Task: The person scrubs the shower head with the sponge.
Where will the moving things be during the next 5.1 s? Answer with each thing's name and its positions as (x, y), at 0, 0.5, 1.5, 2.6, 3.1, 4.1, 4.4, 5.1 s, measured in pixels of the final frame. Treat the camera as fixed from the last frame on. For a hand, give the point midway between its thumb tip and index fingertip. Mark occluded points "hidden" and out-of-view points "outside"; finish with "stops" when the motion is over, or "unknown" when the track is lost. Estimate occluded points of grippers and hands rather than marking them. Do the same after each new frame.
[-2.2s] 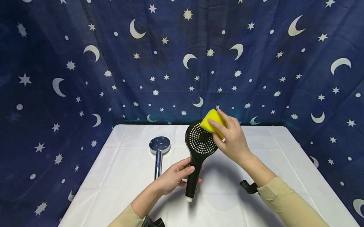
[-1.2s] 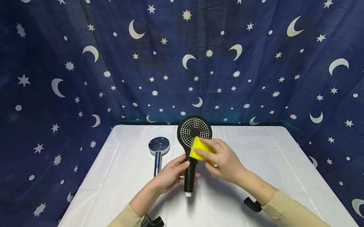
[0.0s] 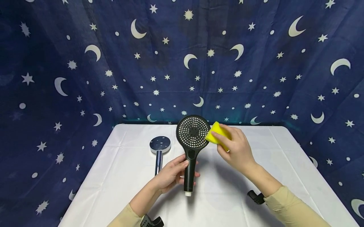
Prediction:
black shower head: (192, 151) (196, 153) (197, 156) (193, 150) (188, 148) (186, 149) (188, 152) (181, 149)
yellow sponge: (218, 135) (220, 129) (198, 145) (208, 141) (194, 181) (193, 180) (198, 157) (200, 187)
left hand: (193, 157) (197, 160) (198, 161) (194, 154) (189, 153) (188, 151) (189, 156) (181, 148)
right hand: (217, 140) (219, 132) (198, 150) (205, 148) (195, 186) (195, 188) (199, 165) (202, 192)

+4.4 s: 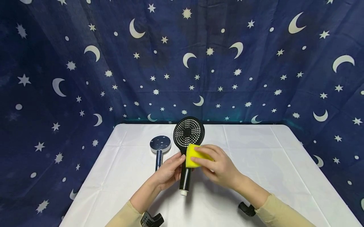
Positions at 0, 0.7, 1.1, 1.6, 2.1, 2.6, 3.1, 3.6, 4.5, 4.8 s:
black shower head: (187, 151) (180, 148) (180, 148) (184, 153) (182, 147) (186, 148) (182, 144) (182, 144) (181, 143) (179, 142)
yellow sponge: (197, 156) (198, 187) (207, 180) (210, 163) (193, 158) (195, 155) (195, 175) (193, 149) (193, 158) (202, 187)
left hand: (188, 156) (180, 148) (175, 142) (178, 144) (177, 139) (182, 139) (179, 135) (178, 136) (178, 134) (175, 132)
right hand: (197, 164) (201, 192) (209, 185) (211, 169) (194, 165) (197, 160) (197, 179) (196, 154) (196, 160) (204, 189)

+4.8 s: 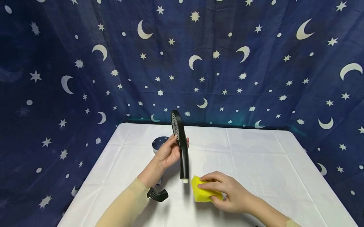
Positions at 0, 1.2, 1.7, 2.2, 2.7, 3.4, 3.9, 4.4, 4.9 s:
black shower head: (183, 144) (176, 152) (182, 153) (189, 156) (192, 157) (195, 160) (193, 161) (195, 165) (186, 152)
yellow sponge: (205, 190) (218, 171) (218, 170) (217, 165) (200, 162) (203, 148) (203, 169) (206, 167) (203, 183)
left hand: (179, 133) (177, 138) (179, 138) (183, 144) (181, 141) (183, 143) (180, 142) (183, 143) (177, 135)
right hand: (207, 191) (220, 172) (220, 171) (220, 166) (201, 168) (204, 152) (206, 175) (208, 173) (207, 185)

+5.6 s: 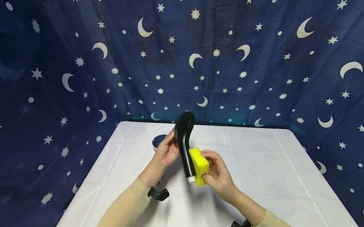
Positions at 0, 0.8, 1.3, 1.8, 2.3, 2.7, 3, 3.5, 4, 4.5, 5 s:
black shower head: (184, 145) (193, 159) (193, 155) (192, 156) (193, 158) (189, 153) (192, 158) (185, 147) (187, 149) (190, 158) (194, 164)
yellow sponge: (199, 166) (200, 152) (190, 164) (194, 177) (200, 152) (196, 178) (200, 149) (195, 173) (193, 150) (206, 133) (207, 137)
left hand: (176, 130) (181, 135) (186, 134) (181, 132) (181, 133) (176, 131) (181, 132) (173, 128) (177, 131) (182, 135) (191, 138)
right hand: (204, 167) (200, 158) (191, 172) (198, 180) (201, 157) (198, 181) (202, 153) (197, 174) (196, 154) (208, 134) (209, 139)

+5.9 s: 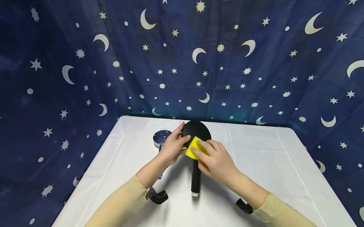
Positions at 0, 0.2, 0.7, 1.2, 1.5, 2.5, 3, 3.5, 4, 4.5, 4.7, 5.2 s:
black shower head: (197, 154) (194, 152) (194, 152) (190, 144) (193, 143) (186, 151) (190, 156) (194, 161) (200, 163) (200, 160) (200, 157) (195, 148)
yellow sponge: (196, 149) (189, 170) (200, 151) (200, 165) (204, 166) (195, 148) (211, 127) (202, 146) (200, 138) (197, 130) (209, 120) (198, 167)
left hand: (187, 129) (184, 129) (182, 128) (177, 124) (179, 123) (182, 133) (182, 134) (184, 138) (195, 137) (196, 133) (196, 132) (181, 126)
right hand: (197, 156) (191, 179) (202, 154) (203, 168) (207, 167) (200, 149) (213, 131) (205, 150) unknown

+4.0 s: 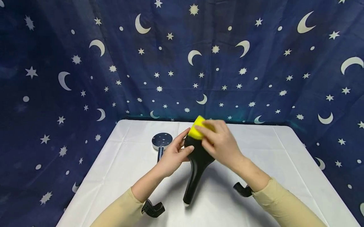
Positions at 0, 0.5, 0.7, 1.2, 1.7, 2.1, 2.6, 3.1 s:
black shower head: (198, 165) (198, 162) (197, 158) (193, 150) (189, 145) (208, 155) (214, 157) (213, 159)
yellow sponge: (196, 139) (193, 131) (206, 121) (196, 169) (211, 197) (244, 161) (256, 159) (254, 160)
left hand: (193, 139) (193, 135) (192, 134) (179, 128) (176, 126) (196, 135) (204, 138) (202, 140)

